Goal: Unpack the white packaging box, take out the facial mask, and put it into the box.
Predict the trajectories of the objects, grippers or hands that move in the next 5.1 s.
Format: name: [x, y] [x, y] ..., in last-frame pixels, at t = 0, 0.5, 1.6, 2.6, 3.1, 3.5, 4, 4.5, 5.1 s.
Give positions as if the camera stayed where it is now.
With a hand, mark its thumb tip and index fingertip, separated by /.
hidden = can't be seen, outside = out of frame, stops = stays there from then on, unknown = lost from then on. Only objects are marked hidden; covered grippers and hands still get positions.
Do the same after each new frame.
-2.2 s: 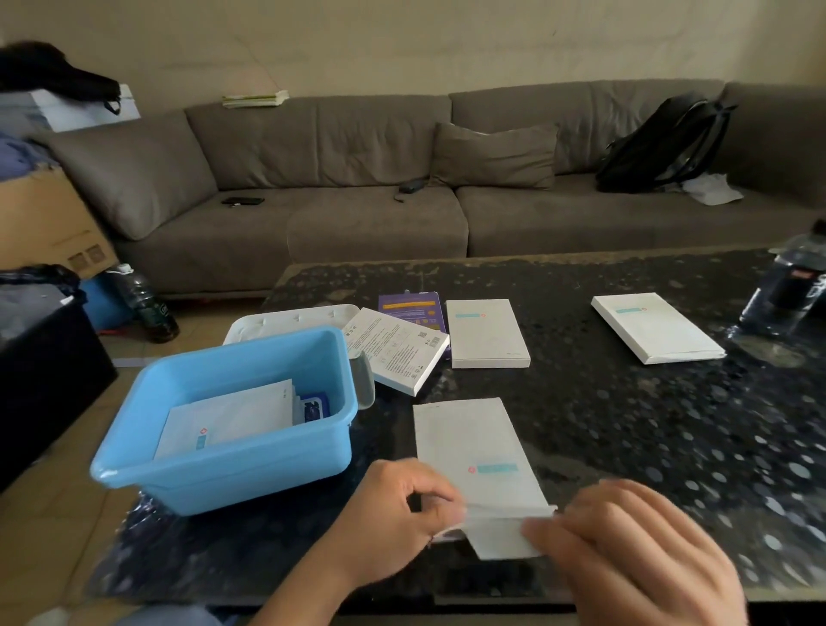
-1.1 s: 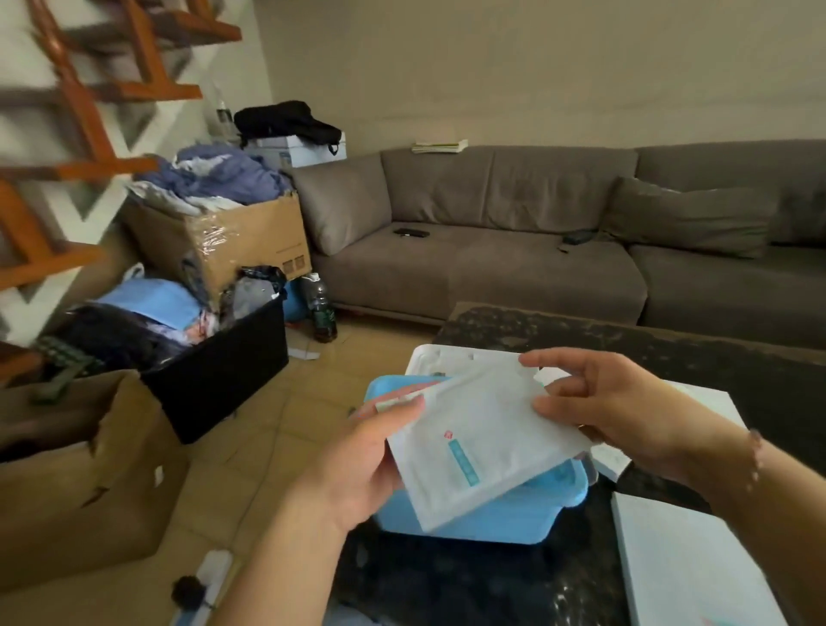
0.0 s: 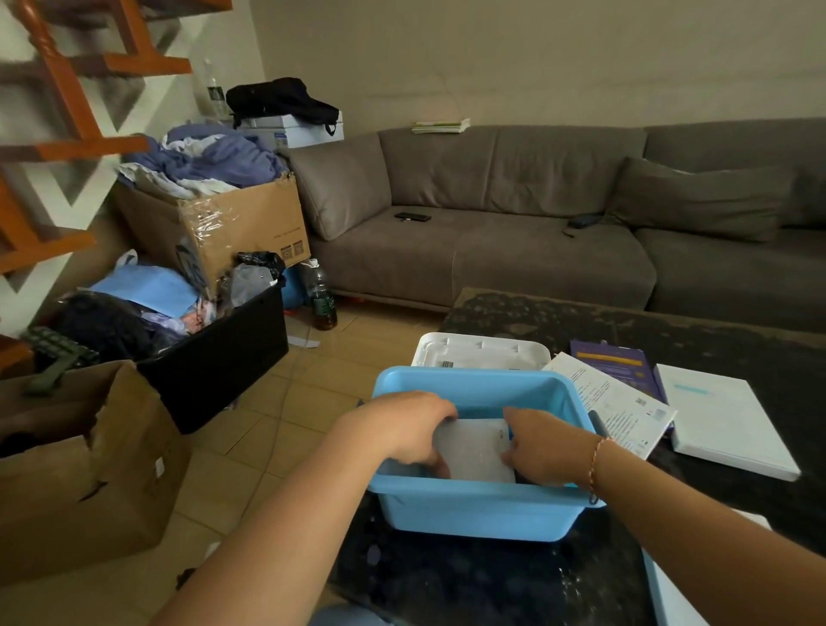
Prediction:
white packaging box with end flap: [690, 581] [690, 581] outside outside [809, 584] stops
white facial mask sachet: [467, 449] [496, 462] [496, 462] [496, 462] [496, 462] [496, 462] [496, 462] [496, 462] hidden
white facial mask sachet: hidden hidden hidden outside outside [717, 444] [493, 409] [473, 405] [456, 447]
left hand: [451, 476]/[456, 429] [514, 404]/[514, 373] outside/[802, 553] outside/[796, 607] outside unknown
right hand: [502, 444]/[499, 434] [532, 403]/[510, 365] outside outside outside [731, 388]/[734, 357] [590, 396]/[594, 377] [528, 397]/[522, 395] [490, 438]/[501, 391]

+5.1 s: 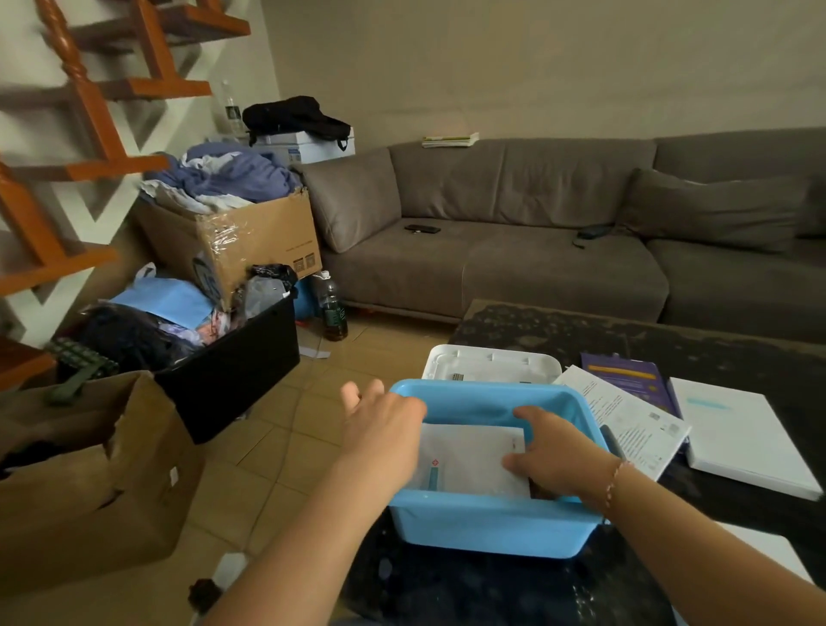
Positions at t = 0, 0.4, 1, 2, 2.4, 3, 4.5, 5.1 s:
white packaging box with end flap: [755, 555] [755, 555] [755, 555] [825, 579] [805, 585] outside stops
white facial mask sachet: hidden hidden hidden hidden outside outside [469, 441] [464, 459]
left hand: [397, 422]/[421, 409] [393, 432]/[414, 437] outside outside/[807, 550] outside outside [420, 397]/[445, 380] [405, 411]/[428, 423]
right hand: [501, 452]/[512, 404] [491, 451]/[494, 408] [731, 467]/[718, 442] outside/[807, 618] outside outside [510, 427]/[513, 407] [494, 460]/[520, 457]

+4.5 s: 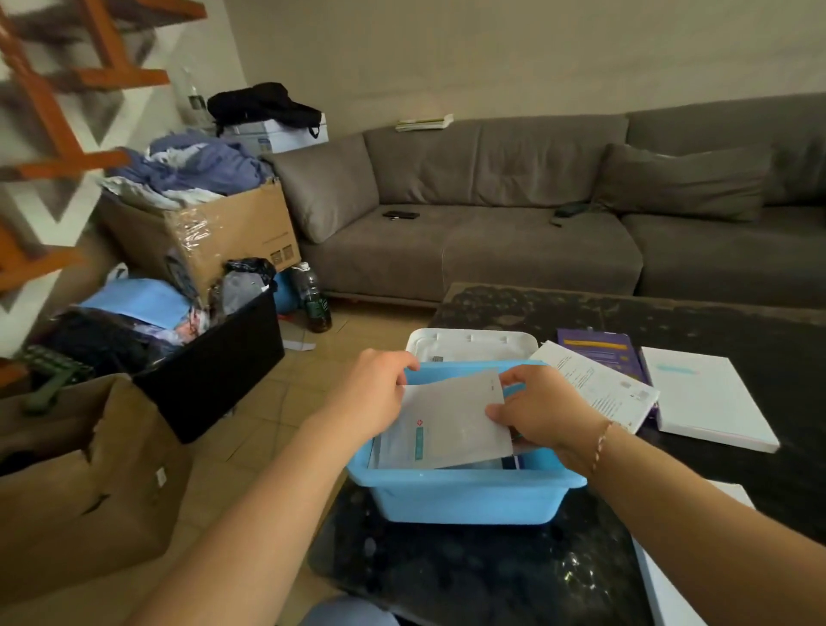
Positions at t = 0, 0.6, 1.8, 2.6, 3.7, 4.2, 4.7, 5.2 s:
white packaging box with end flap: [684, 561] [684, 561] [754, 518] [750, 523] [695, 580] stops
white facial mask sachet: [445, 419] [441, 437] stops
white facial mask sachet: hidden hidden hidden [808, 595] outside [631, 468] [577, 427] [449, 408]
left hand: [395, 380]/[420, 362] [382, 394]/[405, 405] [777, 500]/[772, 507] [775, 516]/[762, 510] outside/[788, 451] [594, 444]/[596, 402] [515, 432]/[504, 409] [434, 384]/[441, 344]
right hand: [483, 403]/[485, 384] [469, 436]/[495, 431] outside outside outside [699, 490]/[661, 499] [633, 417]/[619, 427] [490, 395]/[487, 377]

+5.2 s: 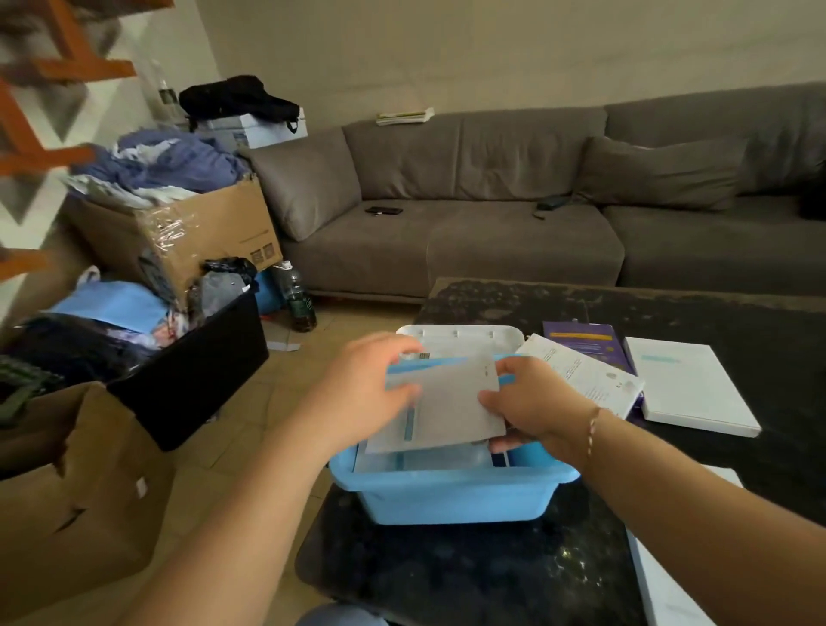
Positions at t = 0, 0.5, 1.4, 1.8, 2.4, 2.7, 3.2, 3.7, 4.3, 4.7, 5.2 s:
white packaging box with end flap: [671, 561] [671, 561] [694, 542] [728, 502] [739, 493] [726, 493] [701, 536] stops
white facial mask sachet: [436, 407] [442, 435] [416, 436] [416, 436] [416, 436] [416, 436] [416, 436] [416, 436] [416, 436] [416, 436] hidden
white facial mask sachet: hidden hidden hidden hidden [771, 541] outside outside [694, 463] [543, 406] [428, 390] [426, 414]
left hand: [420, 383]/[426, 341] [419, 468]/[437, 404] outside [766, 485]/[749, 487] [762, 480]/[736, 471] [771, 524]/[751, 508] [669, 519]/[636, 447] [692, 441]/[659, 414] [481, 403]/[480, 396] [363, 337]/[381, 350] [367, 349]/[367, 335]
right hand: [477, 391]/[474, 373] [475, 430]/[485, 402] outside outside/[815, 575] outside/[806, 591] outside outside outside [604, 402]/[590, 421] [483, 367]/[478, 382] [472, 387]/[472, 401]

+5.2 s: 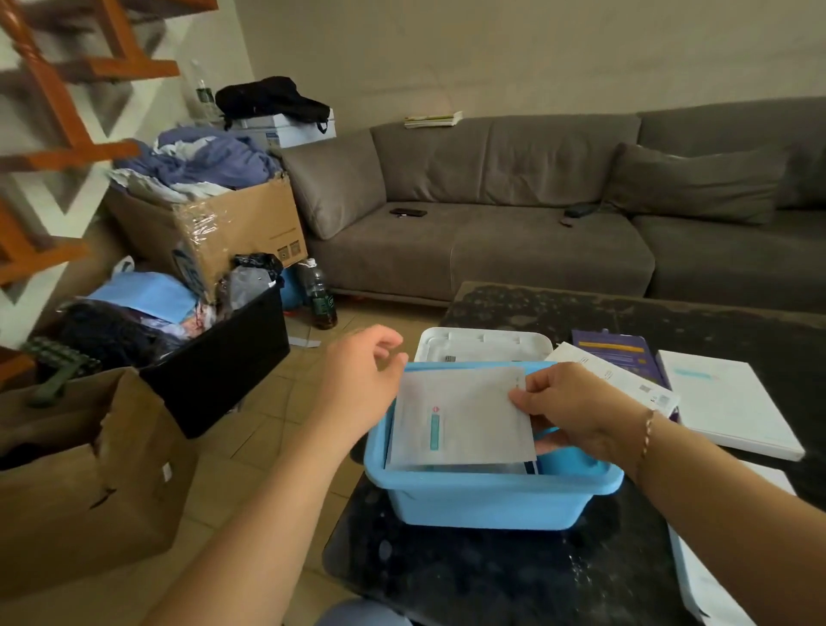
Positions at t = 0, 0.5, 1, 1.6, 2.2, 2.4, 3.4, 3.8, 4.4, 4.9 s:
white packaging box with end flap: [716, 555] [716, 555] [716, 555] [775, 547] [792, 542] [789, 544] [767, 539] [768, 539] [767, 532] [776, 537]
white facial mask sachet: [461, 417] [474, 439] [445, 437] stops
left hand: [403, 349]/[402, 335] [463, 433]/[473, 402] [663, 592]/[688, 588] [752, 591]/[765, 570] [771, 461]/[797, 436] [747, 463]/[750, 438] [775, 480]/[759, 461] [768, 477]/[756, 458] [780, 464]/[771, 443] [810, 486]/[781, 466]
right hand: [506, 393]/[506, 406] [504, 430]/[511, 400] outside/[809, 469] outside outside outside [825, 495]/[821, 484] outside [808, 448]/[810, 448] outside/[815, 462]

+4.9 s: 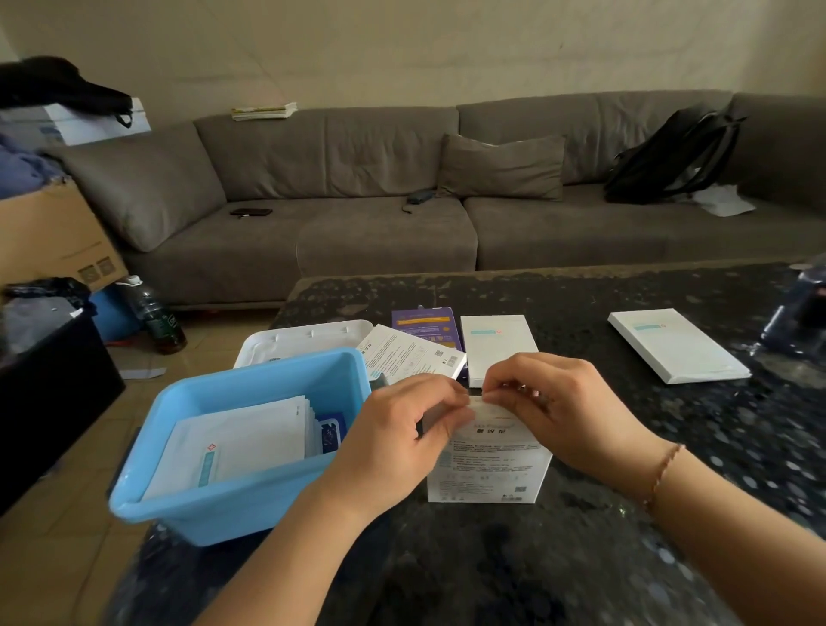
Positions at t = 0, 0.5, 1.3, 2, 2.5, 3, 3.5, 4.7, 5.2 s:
white packaging box with end flap: [488, 454] [494, 450] [492, 454] [484, 458] [478, 467] [545, 475] [511, 400] [507, 394] [507, 394]
shrink-wrapped white packaging box: [678, 345] [678, 345] [678, 345] [678, 345] [678, 345] [678, 345] [678, 345] [699, 353] [711, 415]
left hand: [476, 411]/[472, 399] [475, 404]/[472, 402] [469, 420]/[467, 408] [465, 417]/[481, 384] [494, 400]/[485, 396] [514, 471]/[525, 445] [538, 500]/[535, 454] [666, 380]/[642, 347] [708, 450]/[647, 401]
right hand: [487, 390]/[486, 390] [564, 414]/[552, 397] [544, 419]/[546, 413] [479, 414]/[479, 401] [493, 420]/[490, 408] [605, 410]/[567, 423] [547, 419]/[556, 401] [710, 375]/[739, 384] [715, 478]/[753, 437]

